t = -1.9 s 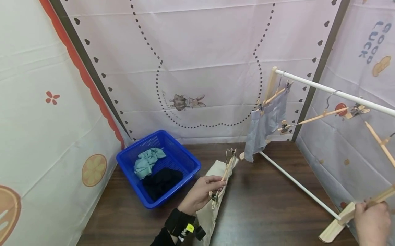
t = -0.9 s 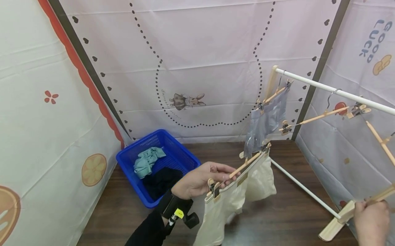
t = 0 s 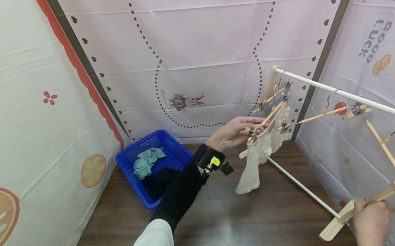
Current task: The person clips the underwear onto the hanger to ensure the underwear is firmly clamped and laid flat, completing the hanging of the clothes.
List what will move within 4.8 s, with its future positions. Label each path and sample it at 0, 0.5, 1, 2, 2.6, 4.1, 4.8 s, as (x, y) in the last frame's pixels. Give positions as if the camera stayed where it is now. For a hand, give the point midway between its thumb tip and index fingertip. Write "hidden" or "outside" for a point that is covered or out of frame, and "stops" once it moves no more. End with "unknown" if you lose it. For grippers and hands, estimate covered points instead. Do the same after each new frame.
beige underwear on wooden clip hanger: (263, 143) (273, 125) (270, 122) (276, 117) (283, 116) (276, 118) (274, 119)
left hand: (254, 124) (266, 108) (268, 102) (271, 97) (270, 99) (254, 105) (208, 158)

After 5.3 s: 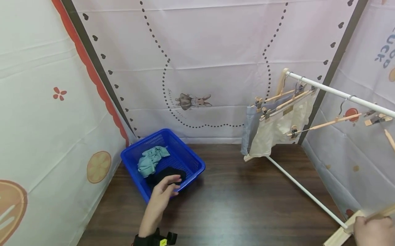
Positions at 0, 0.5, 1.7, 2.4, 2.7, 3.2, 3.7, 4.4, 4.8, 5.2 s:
black underwear: (164, 176) (164, 176) (164, 176) (164, 176) (158, 182) (158, 182) (157, 184) stops
left hand: (170, 178) (128, 190) (136, 188) stops
right hand: (363, 222) (311, 208) (183, 186) (157, 178) (154, 181) (155, 190) (156, 180) (158, 188) (162, 184) (160, 183)

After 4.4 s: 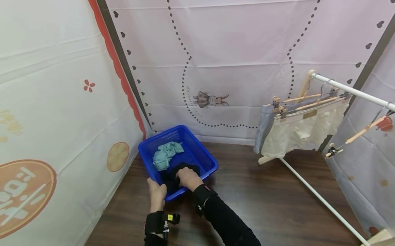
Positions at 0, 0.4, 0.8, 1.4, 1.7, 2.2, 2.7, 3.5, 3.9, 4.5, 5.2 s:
black underwear: (173, 177) (174, 178) (174, 178) (185, 164) (211, 169) (238, 208) (239, 208) (242, 214) (240, 214) (237, 200) (233, 198)
left hand: (150, 181) (150, 181) (150, 181) (149, 181) (149, 181) (149, 181) (145, 171) (226, 185) (220, 188) (204, 170) (199, 167)
right hand: (171, 182) (175, 179) (174, 177) (185, 156) (211, 164) (241, 199) (244, 190) (234, 187) (238, 186) (248, 179) (262, 193)

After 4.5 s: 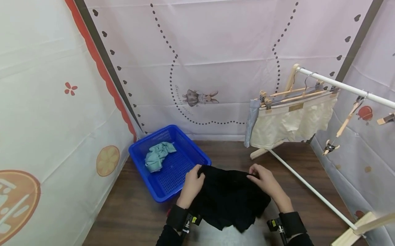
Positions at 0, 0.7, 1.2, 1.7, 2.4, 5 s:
black underwear: (230, 196) (225, 195) (227, 184) (229, 196) (226, 193) (224, 186)
left hand: (197, 169) (192, 166) (200, 135) (230, 157) (222, 177) (330, 144)
right hand: (240, 174) (254, 188) (258, 199) unknown

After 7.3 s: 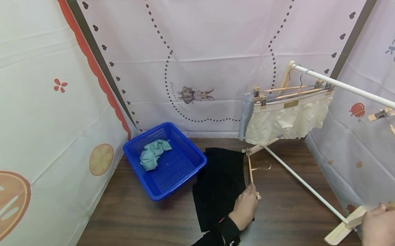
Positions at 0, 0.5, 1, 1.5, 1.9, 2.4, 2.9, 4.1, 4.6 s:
wooden clip hanger: (251, 174) (255, 181) (255, 182) (255, 182) (256, 180) (256, 181) (254, 183) (255, 175) (251, 179)
left hand: (246, 188) (250, 204) (237, 204) (242, 219) (237, 213) (238, 207) (241, 207) (238, 210) (241, 210)

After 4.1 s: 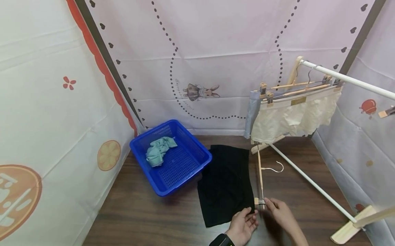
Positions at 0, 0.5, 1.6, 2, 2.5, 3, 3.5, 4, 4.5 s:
black underwear: (226, 184) (226, 184) (229, 187) (229, 187) (235, 191) (237, 193) (237, 194) (234, 192) (233, 190)
wooden clip hanger: (260, 172) (256, 177) (257, 181) (259, 182) (259, 182) (258, 182) (257, 182) (260, 182) (259, 180)
left hand: (243, 207) (246, 207) (245, 215) (235, 183) (239, 157) (237, 154) (237, 154) (236, 147) (238, 145)
right hand: (258, 203) (253, 206) (253, 210) (258, 201) (252, 163) (250, 157) (246, 154) (250, 149) (250, 148)

